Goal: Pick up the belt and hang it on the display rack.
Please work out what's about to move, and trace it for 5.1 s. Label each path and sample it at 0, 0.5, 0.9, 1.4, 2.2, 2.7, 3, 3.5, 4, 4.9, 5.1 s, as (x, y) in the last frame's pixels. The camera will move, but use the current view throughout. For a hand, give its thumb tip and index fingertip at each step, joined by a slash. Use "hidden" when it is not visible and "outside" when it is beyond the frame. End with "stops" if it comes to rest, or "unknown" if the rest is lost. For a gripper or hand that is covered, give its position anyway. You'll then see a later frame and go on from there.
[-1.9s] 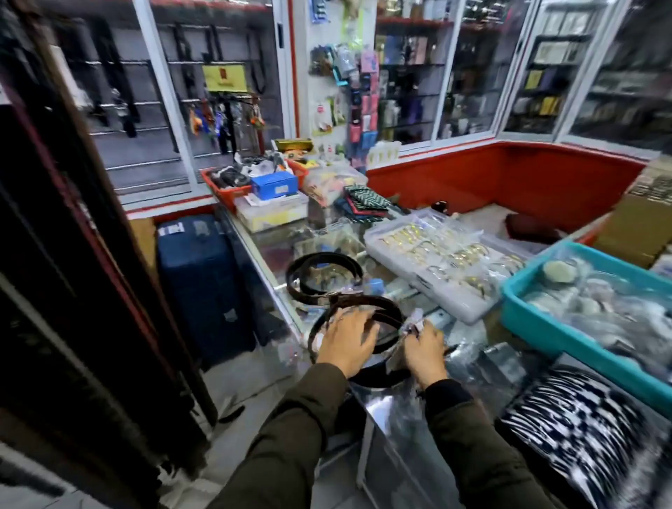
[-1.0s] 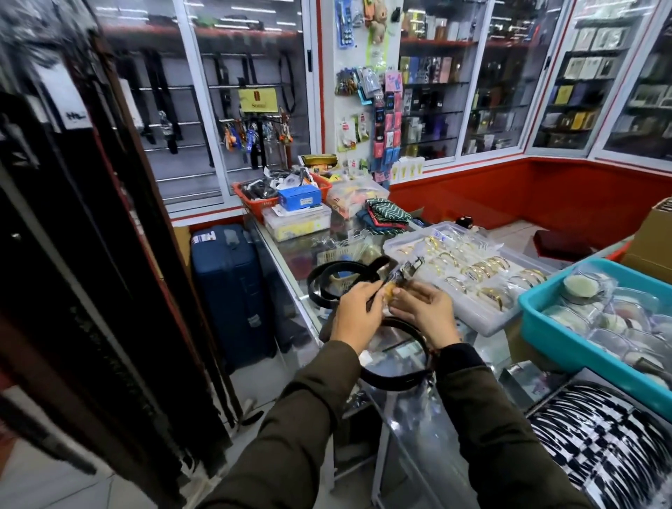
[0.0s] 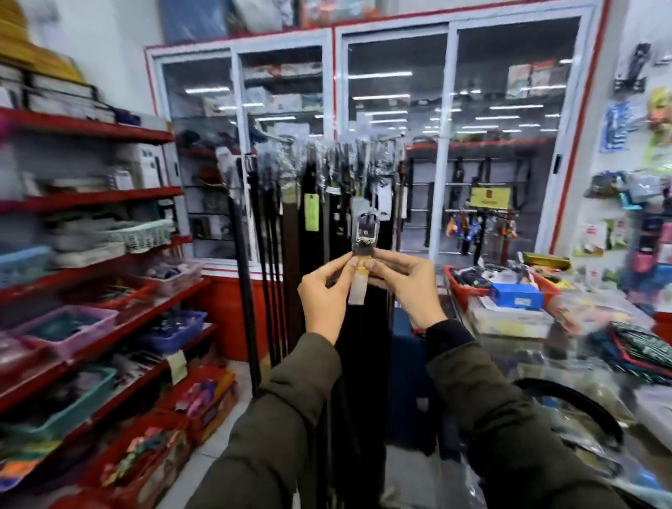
dark brown belt with pale yellow tag: (355, 373) (265, 286) (272, 287) (300, 308) stops
dark belt with yellow barcode tag: outside outside outside outside outside outside outside (556, 497) (419, 492) (297, 305) (280, 299)
left hand: (353, 262)/(350, 257) (251, 158)/(254, 159) (261, 172)/(264, 174) (293, 213)/(273, 185) (522, 446)/(519, 408) outside outside (494, 462)/(465, 438) (408, 401)/(402, 390) (258, 170)/(256, 168) (250, 150)/(250, 150)
right hand: (370, 267)/(370, 254) (270, 158)/(276, 154) (277, 173)/(281, 172) (321, 214)/(319, 198) (576, 485)/(591, 465) outside outside (516, 505)/(519, 504) (418, 417)/(433, 398) (276, 176)/(280, 172) (267, 156)/(271, 159)

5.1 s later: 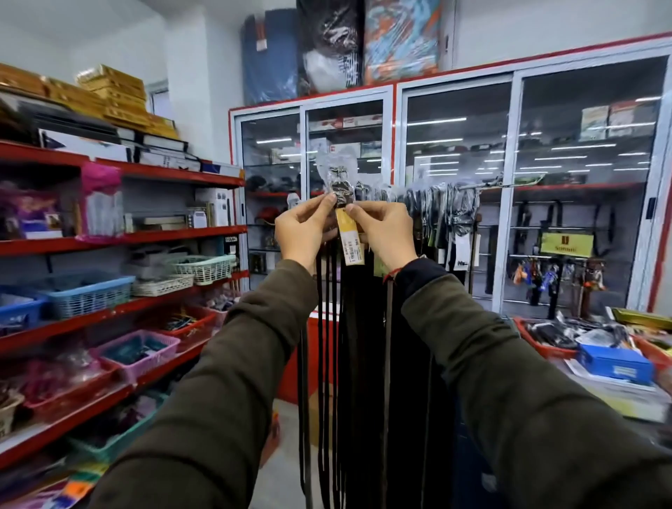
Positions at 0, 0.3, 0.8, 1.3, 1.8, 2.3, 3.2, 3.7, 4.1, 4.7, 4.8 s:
dark belt with yellow barcode tag: (355, 355) (330, 352) (354, 367) stops
black belt with plastic-wrapped buckle: outside outside outside outside outside outside (555, 502) (487, 361) (503, 351) (472, 331) (472, 331)
left hand: (333, 200)/(331, 200) (339, 208)/(338, 210) (372, 256)/(349, 224) (516, 401)/(517, 368) outside outside (538, 371)/(524, 357) (510, 227)/(500, 224) (498, 218)/(486, 225) (467, 231)/(466, 184) (461, 231)/(457, 188)
right hand: (348, 206)/(350, 209) (352, 217)/(354, 221) (405, 269)/(399, 253) (565, 420)/(559, 389) outside outside (557, 376)/(560, 359) (524, 242)/(521, 229) (511, 227)/(506, 224) (479, 232)/(483, 194) (472, 232)/(476, 195)

